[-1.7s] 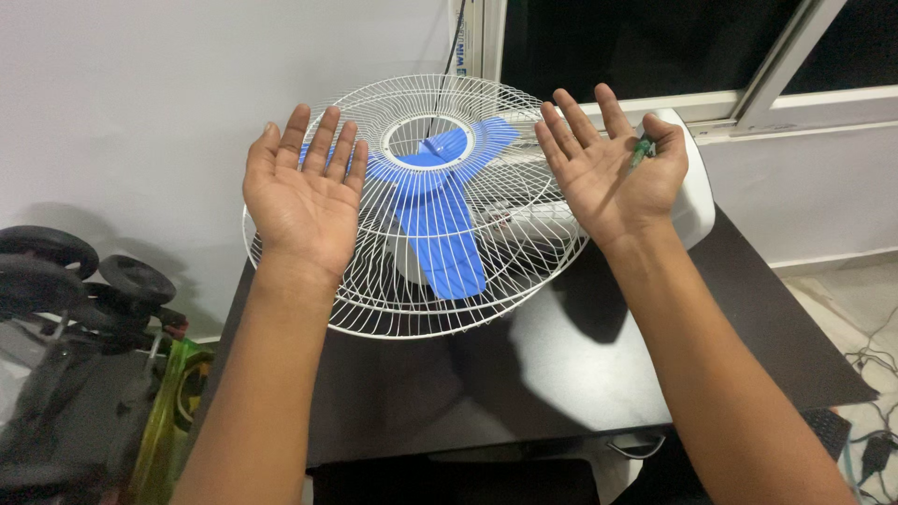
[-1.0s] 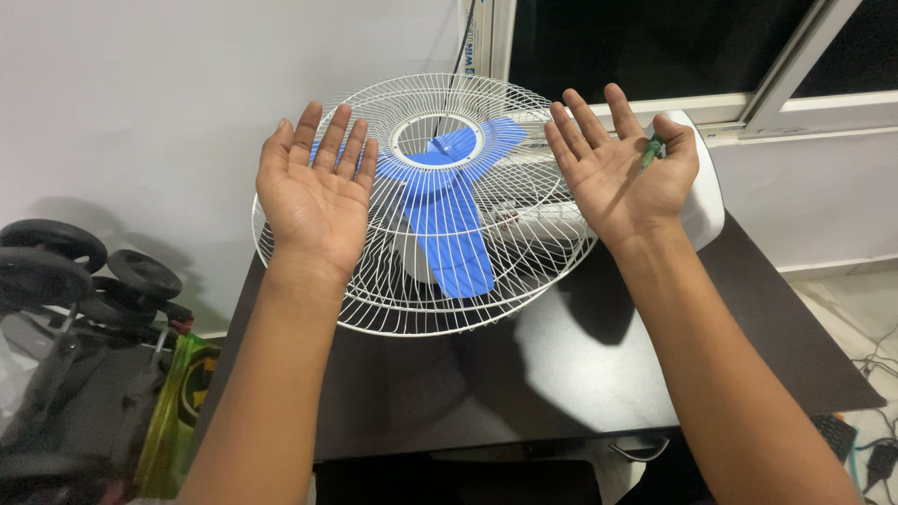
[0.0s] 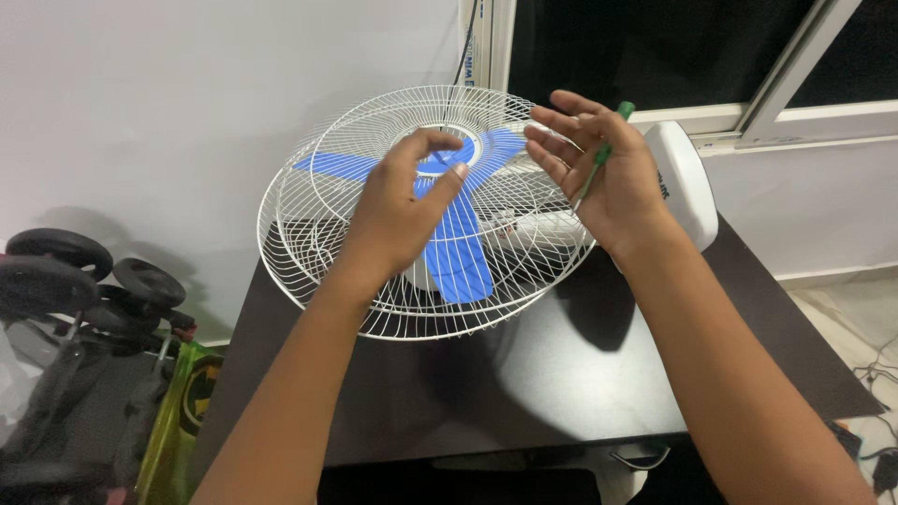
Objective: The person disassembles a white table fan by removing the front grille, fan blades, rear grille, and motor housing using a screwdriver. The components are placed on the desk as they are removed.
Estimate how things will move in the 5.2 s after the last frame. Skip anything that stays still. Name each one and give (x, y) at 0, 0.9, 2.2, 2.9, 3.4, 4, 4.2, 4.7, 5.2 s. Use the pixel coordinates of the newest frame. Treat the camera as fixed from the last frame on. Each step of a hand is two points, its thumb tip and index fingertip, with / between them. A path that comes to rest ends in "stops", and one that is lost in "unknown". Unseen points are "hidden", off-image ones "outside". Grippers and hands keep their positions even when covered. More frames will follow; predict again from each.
green-handled screwdriver: (600, 157) (616, 177) (636, 193) outside (895, 256) (890, 325) (889, 342) (808, 354) (739, 364)
white wire front grille with ring centre: (438, 160) (435, 154) (436, 131) (605, 44) (766, 104) outside (778, 210) (687, 257) (676, 250)
blue three-blade fan propeller: (438, 185) (438, 185) (438, 185) (438, 185) (438, 185) (428, 179) (414, 178) (390, 186) (401, 189)
white table fan body: (533, 227) (533, 227) (533, 227) (533, 227) (533, 227) (537, 252) (510, 284) (448, 337) (445, 344)
white wire rear grille with perforated hub: (424, 229) (424, 229) (424, 229) (424, 229) (424, 229) (416, 212) (403, 212) (385, 218) (395, 222)
left hand: (461, 170)/(459, 150) (508, 212)/(465, 149) (504, 165)/(462, 126) (567, 200)/(517, 95) (520, 345)/(520, 271) (361, 305)/(394, 284) (297, 282)/(317, 269) (252, 284)/(259, 239) (246, 281)/(257, 231)
right hand: (582, 115)/(557, 93) (572, 171)/(593, 179) (615, 163)/(585, 152) (805, 152)/(797, 109) unknown

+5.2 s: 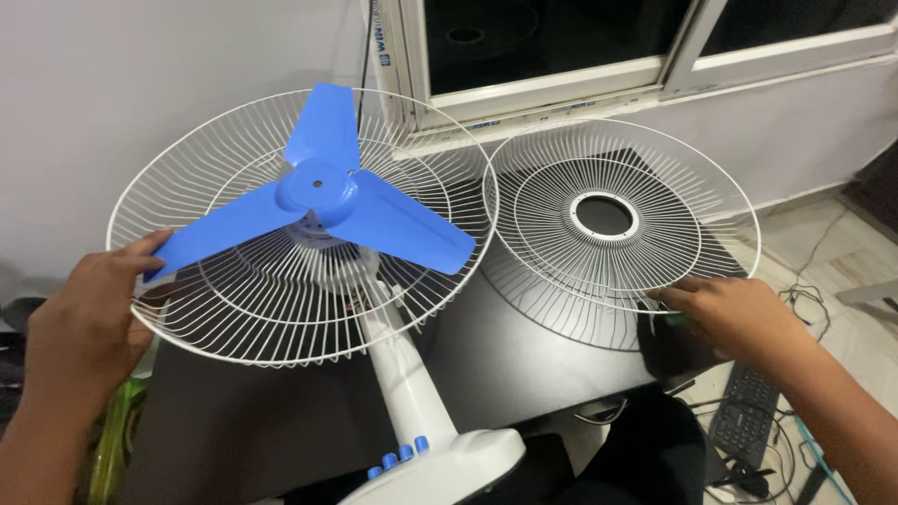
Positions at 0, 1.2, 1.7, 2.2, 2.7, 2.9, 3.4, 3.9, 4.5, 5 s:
green-handled screwdriver: (673, 318) (529, 457) (605, 252) (575, 143) (419, 137) (425, 129) (397, 162) (393, 163) (494, 77) (746, 182)
blue three-blade fan propeller: (317, 188) (314, 189) (284, 176) (296, 170) (302, 177) (297, 170) (307, 173) (305, 177) (373, 86) (655, 150)
white table fan body: (390, 344) (385, 339) (412, 274) (426, 280) stops
white wire rear grille with perforated hub: (316, 224) (314, 225) (294, 210) (318, 212) stops
left hand: (148, 313)/(148, 257) (160, 270)/(202, 257) (170, 289)/(209, 265) (243, 275)/(136, 215) (310, 278)/(257, 202) (332, 272)/(324, 212) (321, 215)/(270, 149) (310, 175)/(291, 142) (286, 114)/(265, 63) (304, 231)/(298, 204)
right hand: (694, 321)/(649, 291) (482, 482)/(459, 428) (570, 310)/(547, 264) (528, 195)/(521, 166) (412, 177)/(417, 132) (394, 156)/(426, 147) (401, 221)/(397, 149) (400, 219)/(384, 147) (484, 150)/(473, 53) (692, 224)/(729, 175)

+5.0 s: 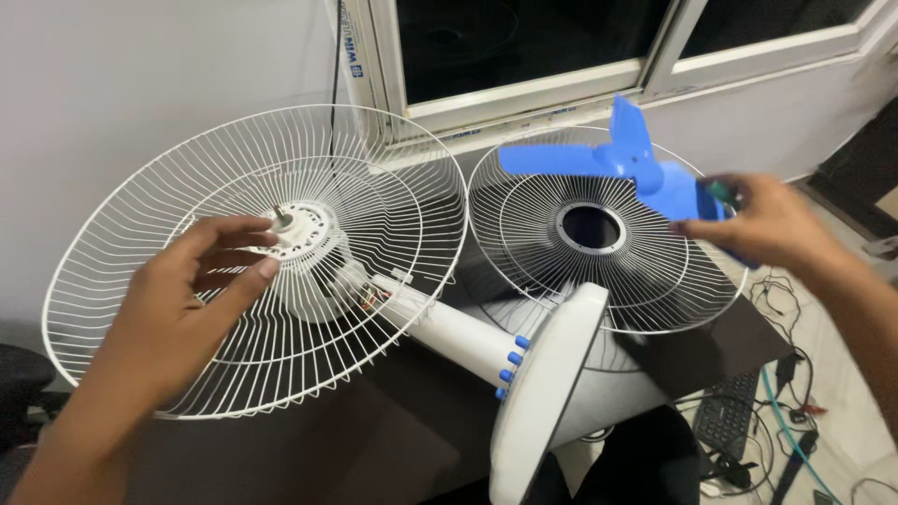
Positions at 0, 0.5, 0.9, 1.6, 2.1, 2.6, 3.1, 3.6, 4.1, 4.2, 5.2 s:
green-handled screwdriver: (721, 192) (679, 254) (611, 272) hidden hidden hidden hidden (394, 171) hidden hidden (417, 191)
blue three-blade fan propeller: (633, 163) (616, 227) (601, 233) stops
white table fan body: (410, 309) (410, 309) (410, 301) (340, 242) (344, 229) (351, 237) (346, 256) (362, 249) stops
white wire rear grille with perforated hub: (295, 231) (295, 231) (300, 225) (191, 77) (313, 74) (328, 120) (317, 153) (331, 146) stops
white plastic lock nut: (289, 226) (289, 226) (296, 221) (184, 72) (318, 76) (336, 130) (326, 164) (349, 157) stops
left hand: (272, 265)/(265, 234) (125, 317)/(37, 281) (158, 365)/(161, 307) (17, 308)/outside (67, 263)/outside (72, 296)/outside (15, 300)/outside outside outside outside (320, 175)/(324, 121)
right hand: (672, 235)/(705, 185) (643, 282)/(680, 241) (597, 362)/(557, 266) (491, 333)/(494, 306) (460, 369)/(410, 314) (442, 418)/(405, 332) (330, 232)/(370, 152) (320, 195)/(377, 132) (336, 187)/(345, 129) (344, 189)/(339, 130) (366, 181)/(366, 128)

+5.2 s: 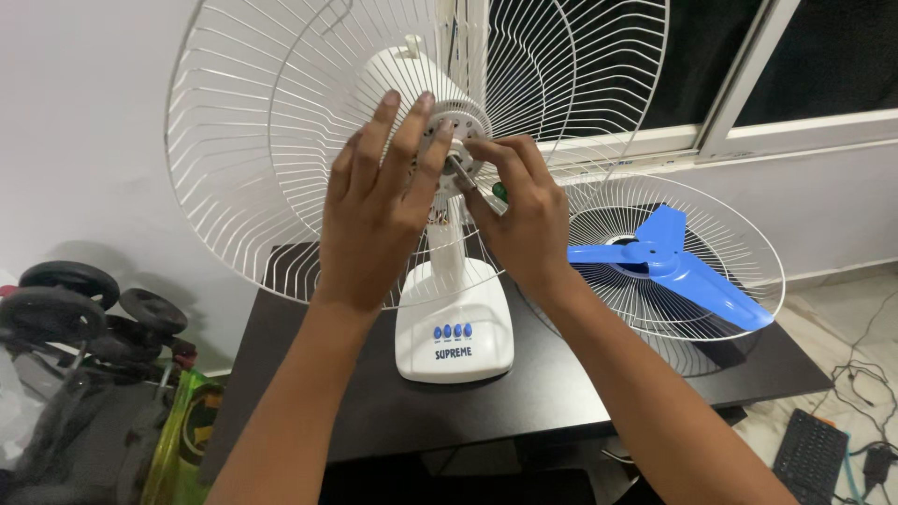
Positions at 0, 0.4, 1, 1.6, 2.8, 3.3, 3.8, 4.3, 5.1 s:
green-handled screwdriver: (501, 192) (511, 192) (493, 194) (507, 192) (521, 195) (515, 194) (543, 187) (524, 193) (519, 198)
left hand: (432, 172)/(445, 133) (450, 175)/(427, 156) (461, 186)/(421, 172) (464, 181)/(418, 175) (471, 187)/(421, 160) (470, 189)/(425, 155) (468, 194)/(431, 153) (470, 189)/(439, 148) (467, 191)/(424, 167)
right hand: (463, 181)/(472, 142) (476, 171)/(477, 144) (481, 202)/(456, 138) (452, 181)/(469, 142) (488, 175)/(487, 144) (491, 173)/(477, 140) (513, 174)/(494, 144) (500, 181)/(473, 143) (482, 163)/(464, 149)

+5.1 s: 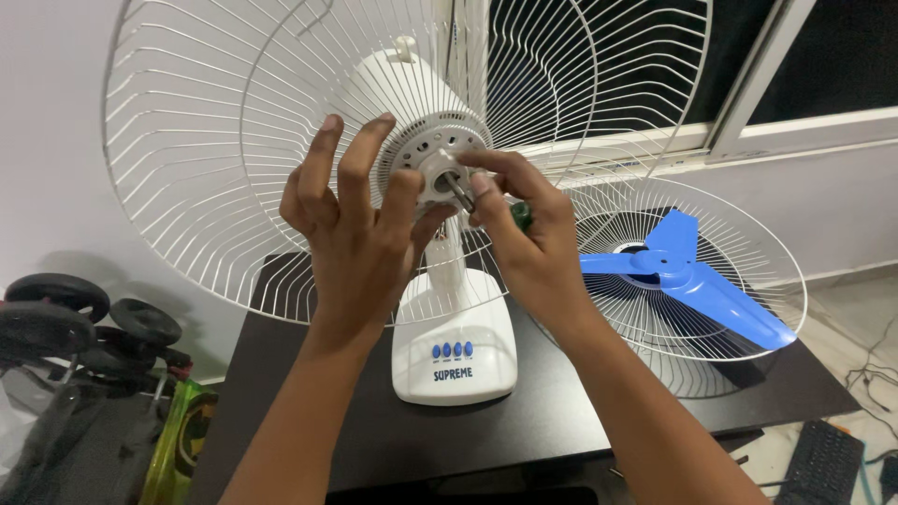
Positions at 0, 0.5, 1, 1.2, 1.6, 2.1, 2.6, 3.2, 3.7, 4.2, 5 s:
green-handled screwdriver: (521, 216) (535, 213) (526, 216) (530, 218) (528, 216) (546, 214) (545, 210) (534, 220) (546, 215) (568, 213) (560, 203)
left hand: (462, 207)/(415, 181) (465, 207)/(421, 188) (462, 208)/(443, 154) (462, 206)/(441, 156) (465, 207)/(418, 196) (461, 205)/(439, 164) (474, 203)/(434, 165) (473, 202)/(429, 168) (470, 203)/(421, 187) (467, 203)/(418, 193) (462, 207)/(425, 171)
right hand: (478, 178)/(458, 161) (501, 178)/(476, 187) (478, 186)/(453, 155) (487, 186)/(461, 162) (494, 182)/(471, 199) (508, 179)/(469, 172) (509, 178)/(478, 198) (500, 182)/(480, 184) (507, 179)/(485, 169) (534, 175)/(507, 147) (523, 164)/(484, 151)

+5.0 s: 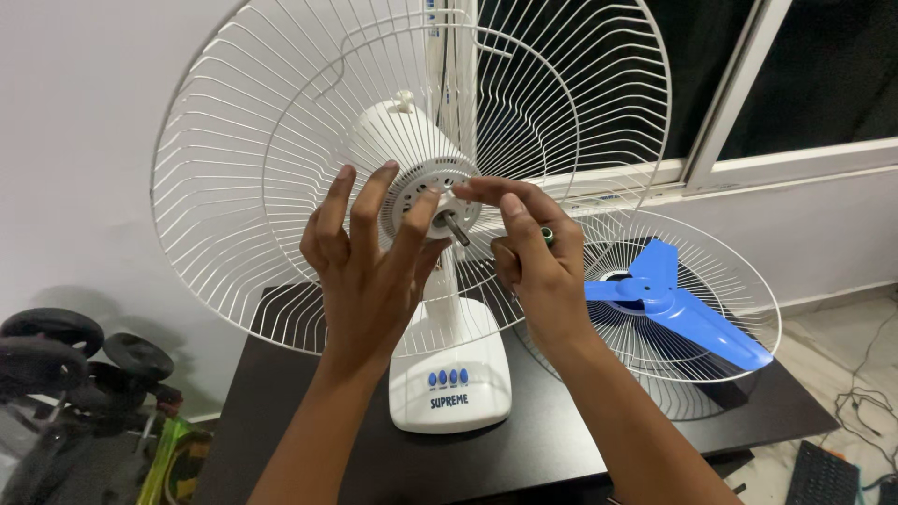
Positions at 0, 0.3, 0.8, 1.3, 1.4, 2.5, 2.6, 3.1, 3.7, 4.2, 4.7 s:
green-handled screwdriver: (547, 237) (520, 259) (474, 268) (471, 269) hidden hidden hidden (728, 303) (673, 288) (639, 278) (645, 258)
white wire rear grille with perforated hub: (436, 205) (436, 205) (436, 205) (436, 205) (436, 205) (436, 205) (436, 205) (436, 205) (436, 205) (451, 198) (475, 210)
white plastic lock nut: (443, 216) (447, 218) (445, 221) (445, 225) (448, 224) (456, 224) (462, 218) (674, 267) (640, 339) (632, 335) (632, 335)
left hand: (458, 240)/(424, 207) (458, 240)/(413, 230) (384, 253)/(381, 229) (250, 232)/(140, 177) (238, 236)/(143, 179) (232, 239)/(155, 184) (234, 239)/(155, 182) (238, 250)/(181, 205) (229, 246)/(181, 211) (244, 247)/(186, 203) (262, 257)/(192, 223)
right hand: (514, 202)/(478, 190) (489, 252)/(475, 195) (429, 251)/(454, 188) (441, 246)/(438, 203) (442, 243)/(430, 209) (455, 250)/(434, 240) (458, 248)/(438, 234) (652, 284)/(691, 262) (636, 360)/(653, 344) (598, 266)/(593, 248) (615, 236)/(609, 225)

